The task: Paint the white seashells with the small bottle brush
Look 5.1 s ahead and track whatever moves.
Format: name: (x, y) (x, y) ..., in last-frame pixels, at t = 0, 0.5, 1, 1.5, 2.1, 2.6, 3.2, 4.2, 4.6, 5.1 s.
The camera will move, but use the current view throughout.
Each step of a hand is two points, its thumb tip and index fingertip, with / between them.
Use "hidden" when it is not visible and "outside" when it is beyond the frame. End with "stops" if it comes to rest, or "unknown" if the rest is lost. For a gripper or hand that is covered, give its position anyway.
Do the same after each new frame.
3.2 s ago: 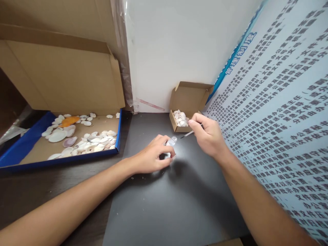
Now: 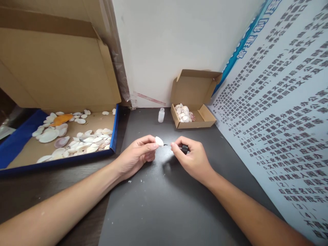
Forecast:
small white seashell: (159, 141) (161, 142) (162, 143) (161, 143) (160, 145) (160, 149) (160, 148) stops
left hand: (161, 144)/(158, 147) (161, 145)/(158, 148) (163, 147)/(160, 150) (161, 146)/(159, 149) (161, 148)/(159, 150) (163, 153)/(159, 154) (162, 152)/(160, 153) (162, 147)/(159, 150) stops

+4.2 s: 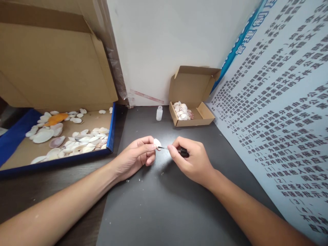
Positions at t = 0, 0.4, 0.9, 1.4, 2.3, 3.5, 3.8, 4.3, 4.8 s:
small white seashell: (157, 143) (156, 143) (157, 144) (158, 144) (157, 144) (161, 148) stops
left hand: (159, 146)/(156, 149) (159, 147)/(156, 149) (159, 147)/(156, 149) (158, 147)/(156, 149) (158, 148)/(156, 149) (162, 151)/(161, 154) stops
right hand: (170, 146)/(176, 156) (169, 146)/(175, 154) (170, 148)/(175, 152) (170, 148)/(176, 152) (169, 153)/(175, 156) (173, 148)/(180, 151) stops

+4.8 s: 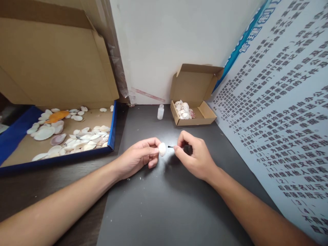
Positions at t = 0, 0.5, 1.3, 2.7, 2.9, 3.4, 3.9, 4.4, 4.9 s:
small brush with black cap: (181, 148) (180, 150) (178, 153) (180, 149) (178, 155) (180, 152) (179, 153) (171, 150) (181, 148)
small white seashell: (162, 148) (162, 148) (162, 147) (163, 152) (163, 153) (163, 154) (163, 153) (158, 154) (158, 156)
left hand: (163, 150)/(161, 152) (163, 150)/(162, 152) (163, 149)/(159, 152) (166, 153)/(162, 156) (166, 153)/(161, 156) (167, 154)/(162, 159) (166, 154)/(163, 159) (161, 156)/(158, 160) (162, 159)/(158, 162)
right hand: (175, 149)/(181, 153) (176, 151)/(182, 155) (173, 154)/(180, 157) (175, 151)/(182, 153) (174, 152)/(181, 154) (173, 153)/(181, 155) (173, 153)/(179, 155) (168, 150)/(171, 152) (173, 149)/(172, 147)

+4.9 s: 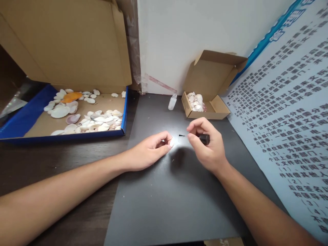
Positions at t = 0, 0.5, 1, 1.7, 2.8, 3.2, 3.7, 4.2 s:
small brush with black cap: (195, 137) (187, 144) (193, 141) (193, 144) (188, 143) (192, 140) (190, 141) (187, 145)
right hand: (187, 137)/(187, 135) (183, 142)/(182, 140) (185, 141)/(184, 140) (184, 143)/(183, 142) stops

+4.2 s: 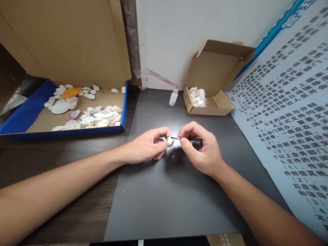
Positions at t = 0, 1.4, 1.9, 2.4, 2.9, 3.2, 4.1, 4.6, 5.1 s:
small brush with black cap: (187, 141) (190, 139) (190, 135) (189, 132) (185, 138) (185, 140) (188, 139) (185, 142) (188, 142)
small white seashell: (170, 141) (170, 137) (169, 137) (169, 136) (169, 134) (168, 135) (169, 134) stops
left hand: (173, 143)/(169, 145) (171, 140)/(168, 140) (172, 140)/(168, 141) (171, 140)/(168, 140) (171, 136)/(168, 138) (171, 134)/(168, 139) (172, 135)/(166, 138) stops
right hand: (184, 138)/(183, 139) (184, 137)/(182, 138) (184, 137)/(182, 138) (183, 134)/(183, 134) (182, 136)/(181, 136) (181, 137)/(180, 137) (185, 139)/(184, 140) (183, 142)/(181, 144) (184, 142)/(180, 145)

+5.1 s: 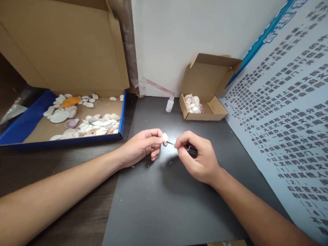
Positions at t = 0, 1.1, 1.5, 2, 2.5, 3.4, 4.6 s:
small brush with black cap: (183, 148) (182, 143) (183, 142) (181, 144) (179, 142) (173, 134) (174, 134)
small white seashell: (165, 139) (163, 142) (164, 142) (164, 143) (162, 138) (158, 133) (159, 137)
left hand: (167, 140)/(161, 143) (165, 145)/(162, 145) (165, 146)/(162, 146) (164, 146)/(161, 145) (161, 140)/(160, 141) (158, 136)/(156, 136) (162, 139)/(157, 141)
right hand: (180, 148)/(176, 152) (179, 144)/(177, 145) (180, 143)/(178, 144) (178, 144)/(178, 144) (175, 140)/(174, 140) (171, 134)/(171, 134) (172, 136)/(170, 137)

